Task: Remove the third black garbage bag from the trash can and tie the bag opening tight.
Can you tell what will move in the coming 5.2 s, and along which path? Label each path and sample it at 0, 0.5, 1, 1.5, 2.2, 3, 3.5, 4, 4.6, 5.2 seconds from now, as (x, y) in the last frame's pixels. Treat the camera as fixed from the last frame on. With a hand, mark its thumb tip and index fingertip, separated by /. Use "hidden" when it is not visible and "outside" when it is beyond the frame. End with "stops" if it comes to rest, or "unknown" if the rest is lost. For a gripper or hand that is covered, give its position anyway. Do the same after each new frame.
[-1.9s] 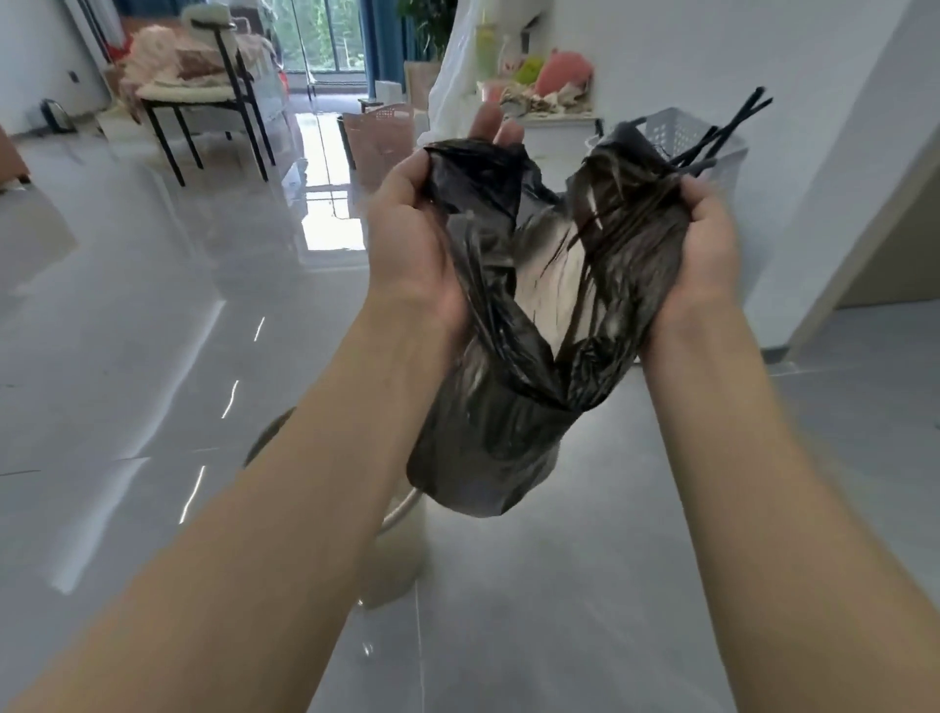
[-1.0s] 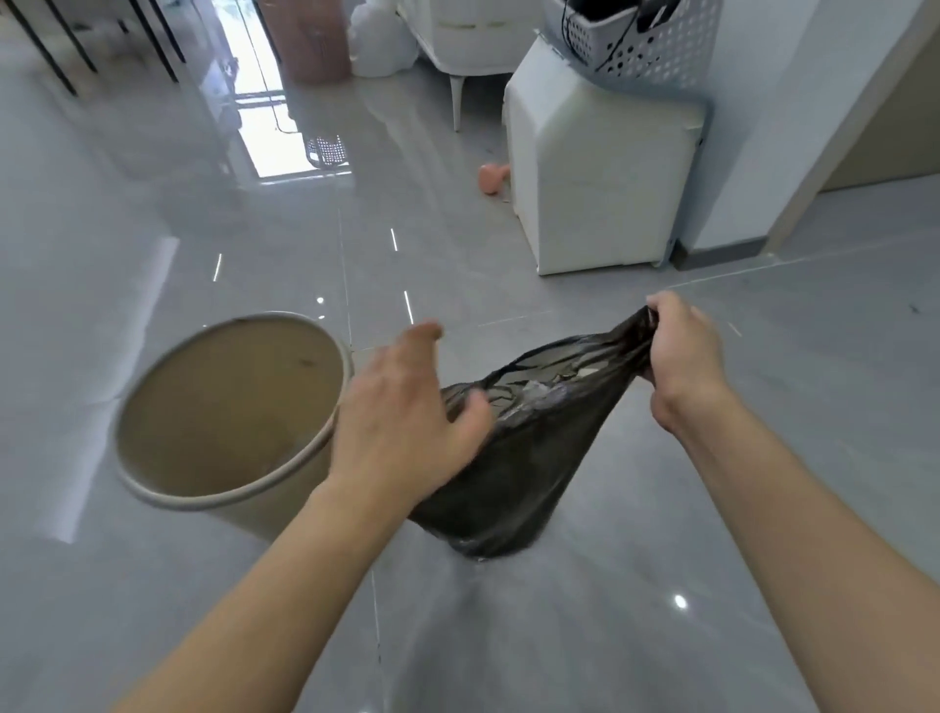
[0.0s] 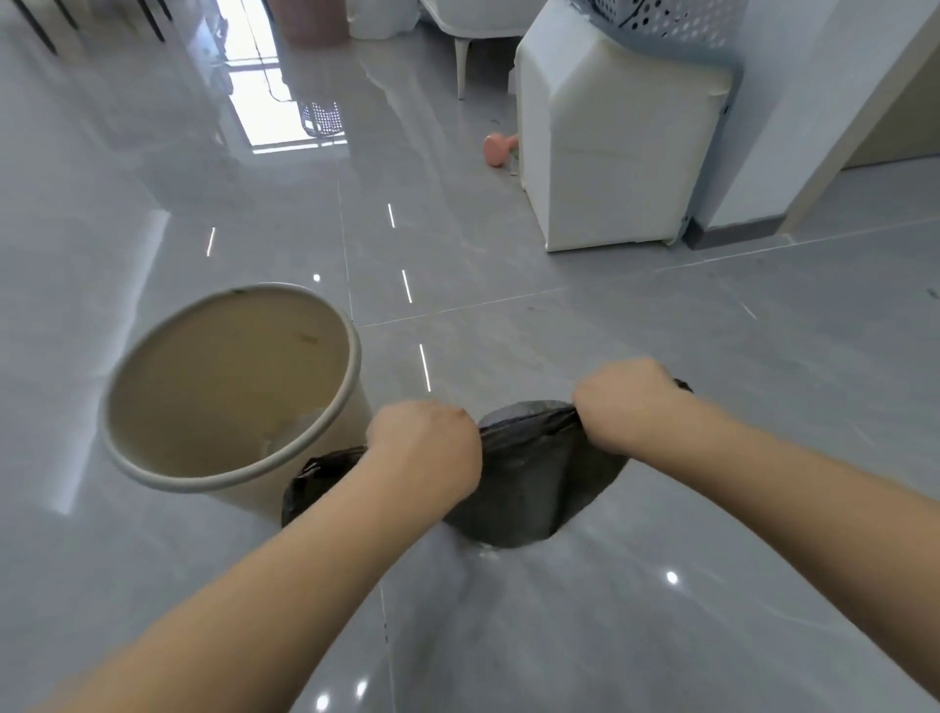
black garbage bag: (529, 478) (522, 487) (513, 547) (511, 529) (495, 534) (471, 545) (422, 599) (450, 596) (420, 597) (424, 583)
left hand: (449, 442)/(442, 453) (462, 450)/(455, 392) (462, 604)/(449, 611) (449, 578)/(459, 600) (425, 605)/(433, 619) (374, 520)/(359, 528) (402, 472)/(408, 483) (426, 498)/(434, 508) (414, 548)/(387, 501) (372, 542)/(369, 533)
right hand: (593, 401)/(588, 414) (606, 388)/(609, 394) (569, 631)/(616, 639) (563, 589)/(581, 592) (531, 476)/(506, 463) (417, 536)/(409, 572) (428, 604)/(459, 609) (467, 541)/(474, 550) (451, 533)/(459, 537) (424, 542)/(421, 536)

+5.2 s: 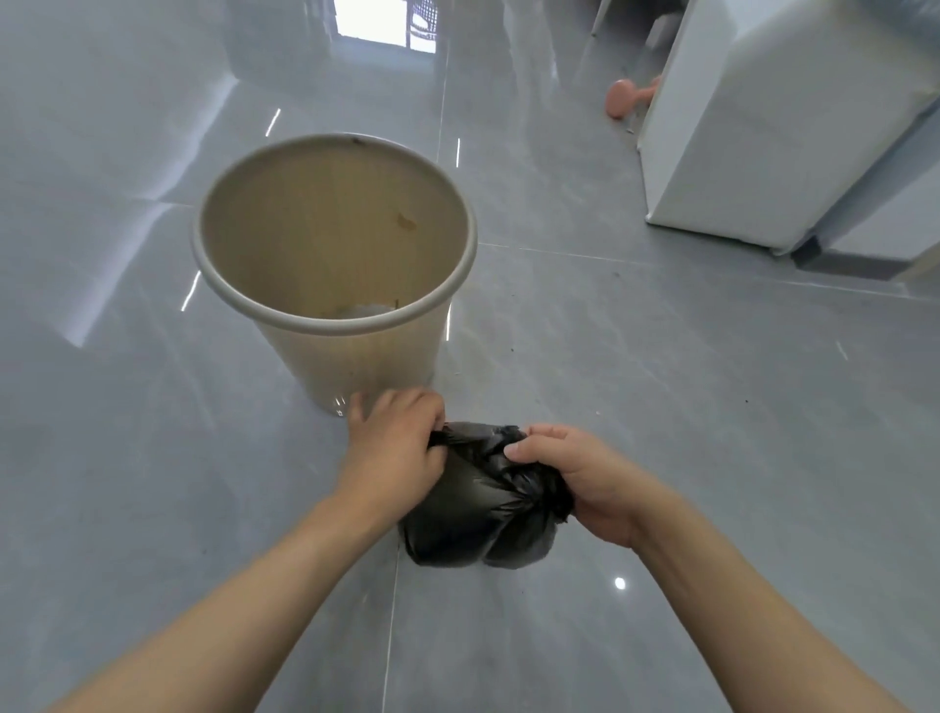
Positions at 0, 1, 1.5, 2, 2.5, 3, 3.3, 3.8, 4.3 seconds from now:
black garbage bag: (482, 500) (500, 497) (505, 501) (488, 499) (500, 510) (498, 506) (481, 512) (467, 508) (500, 475)
left hand: (429, 445)/(432, 434) (488, 464)/(492, 419) (489, 456)/(490, 458) (463, 426)/(461, 429) (469, 462)/(480, 456) (474, 463)/(490, 459) (404, 491)/(419, 507) (381, 481)/(396, 496) (408, 483)/(412, 489)
right hand: (504, 458)/(493, 453) (538, 405)/(493, 452) (533, 392)/(531, 440) (563, 370)/(556, 425) (582, 360)/(569, 413) (580, 358)/(568, 410) (545, 386)/(559, 429) (502, 473)/(573, 482) (560, 395)/(547, 402)

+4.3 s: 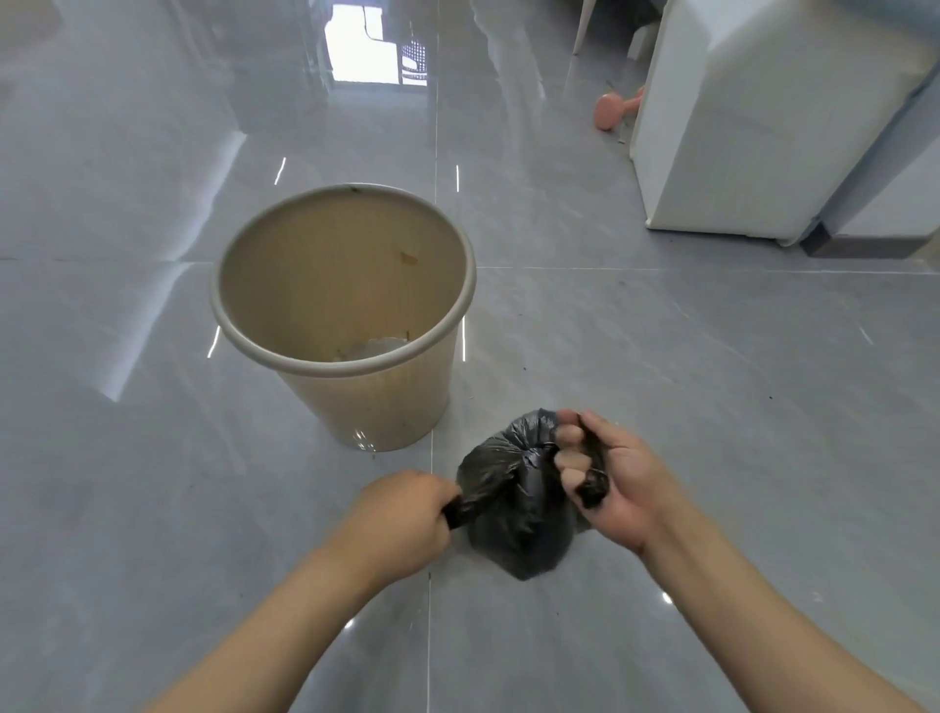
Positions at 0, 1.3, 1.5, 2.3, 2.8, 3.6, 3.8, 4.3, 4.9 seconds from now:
black garbage bag: (520, 497) (522, 576) (511, 559) (501, 541) (510, 526) (505, 526) (504, 530) (518, 508) (521, 525)
left hand: (431, 512)/(435, 517) (452, 465)/(472, 465) (449, 482)/(467, 477) (441, 464)/(457, 481) (469, 481)/(458, 457) (461, 483)/(461, 486) (458, 478)/(463, 479) (531, 516)/(493, 490) (486, 492)/(453, 506)
right hand: (572, 411)/(559, 420) (515, 535)/(531, 532) (509, 518)/(532, 526) (518, 491)/(503, 479) (530, 483)/(549, 492) (524, 470)/(531, 482) (520, 494)/(522, 494) (543, 438)/(521, 462) (538, 420)/(559, 455)

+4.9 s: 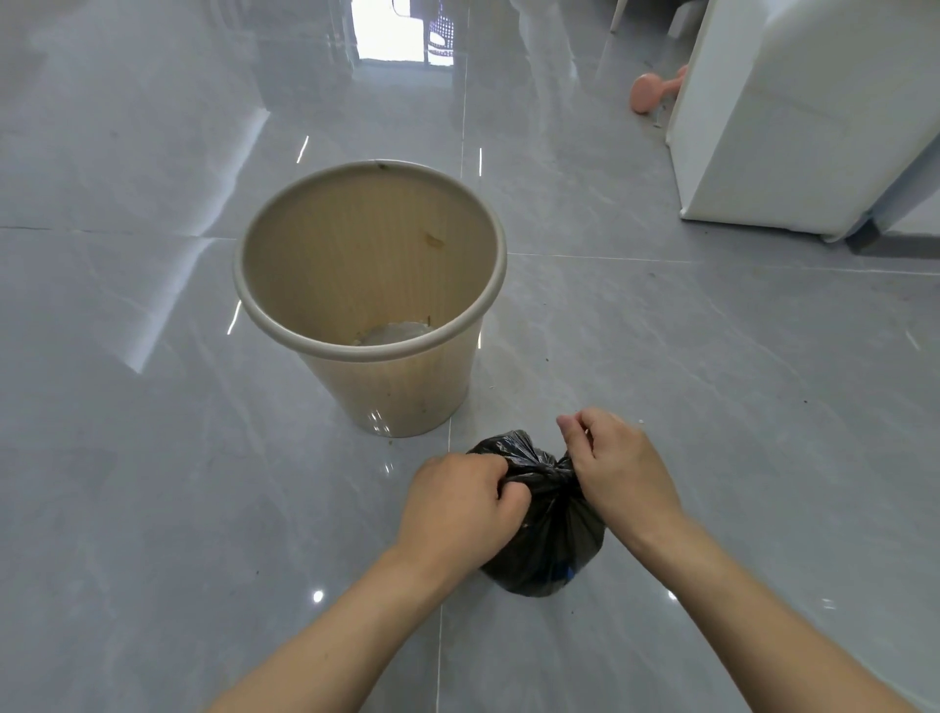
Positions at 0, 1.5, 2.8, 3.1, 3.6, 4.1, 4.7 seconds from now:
black garbage bag: (543, 522) (546, 412) hidden hidden hidden hidden hidden
left hand: (509, 485)/(475, 498) (482, 390)/(505, 386) unknown
right hand: (565, 414)/(586, 451) (583, 382)/(572, 394) unknown

